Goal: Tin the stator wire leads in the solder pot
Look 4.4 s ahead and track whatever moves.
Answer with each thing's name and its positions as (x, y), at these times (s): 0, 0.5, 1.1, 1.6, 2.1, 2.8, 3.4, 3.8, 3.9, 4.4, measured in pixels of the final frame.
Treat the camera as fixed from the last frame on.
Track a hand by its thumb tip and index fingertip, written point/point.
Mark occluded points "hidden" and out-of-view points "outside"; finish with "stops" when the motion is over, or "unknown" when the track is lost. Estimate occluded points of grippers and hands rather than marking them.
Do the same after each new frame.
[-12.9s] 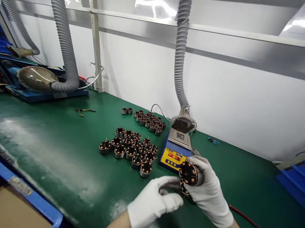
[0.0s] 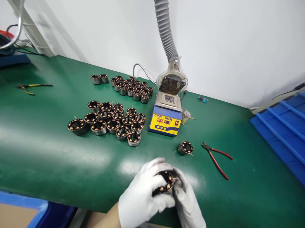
copper-wound stator: (164, 184) (172, 205) (167, 187) (167, 183) (172, 183) (168, 185) (163, 183) stops
left hand: (169, 199)/(170, 190) (171, 210)/(174, 193) (172, 204)/(178, 178) (170, 172)/(173, 168) (167, 203)/(172, 172) (159, 160)/(158, 155) (161, 166)/(159, 155) (163, 169)/(159, 159) (165, 171)/(160, 156) (159, 161)/(159, 158)
right hand: (173, 184)/(170, 171) (198, 176)/(197, 185) (175, 179)/(165, 177) (173, 178)/(164, 174) (179, 170)/(161, 173) (164, 188)/(165, 173) (152, 186)/(162, 186) (151, 185)/(161, 182) (151, 185)/(161, 180) (153, 185)/(165, 175)

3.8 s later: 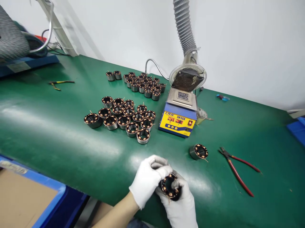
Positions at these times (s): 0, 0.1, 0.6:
left hand: (172, 172)/(168, 161) (174, 175)/(170, 157) (168, 163)/(169, 160)
right hand: (159, 187)/(169, 185) (158, 187)/(169, 182) (160, 187)/(173, 177)

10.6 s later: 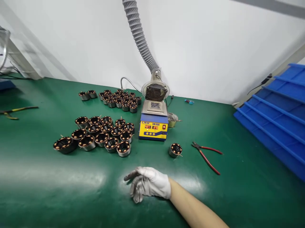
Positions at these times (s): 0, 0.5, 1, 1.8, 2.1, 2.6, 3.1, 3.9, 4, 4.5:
copper-wound stator: (175, 151) (175, 151) (175, 150) (155, 188) (151, 199) (155, 189) (159, 184) (160, 187) stops
right hand: (137, 166)/(124, 180) (138, 166)/(124, 179) (173, 154)/(176, 148) (161, 178)/(161, 183) (178, 167)/(178, 164) (163, 185)/(157, 177) (165, 177)/(157, 178) (166, 174)/(151, 184) (166, 174)/(149, 180) (151, 194)/(160, 178)

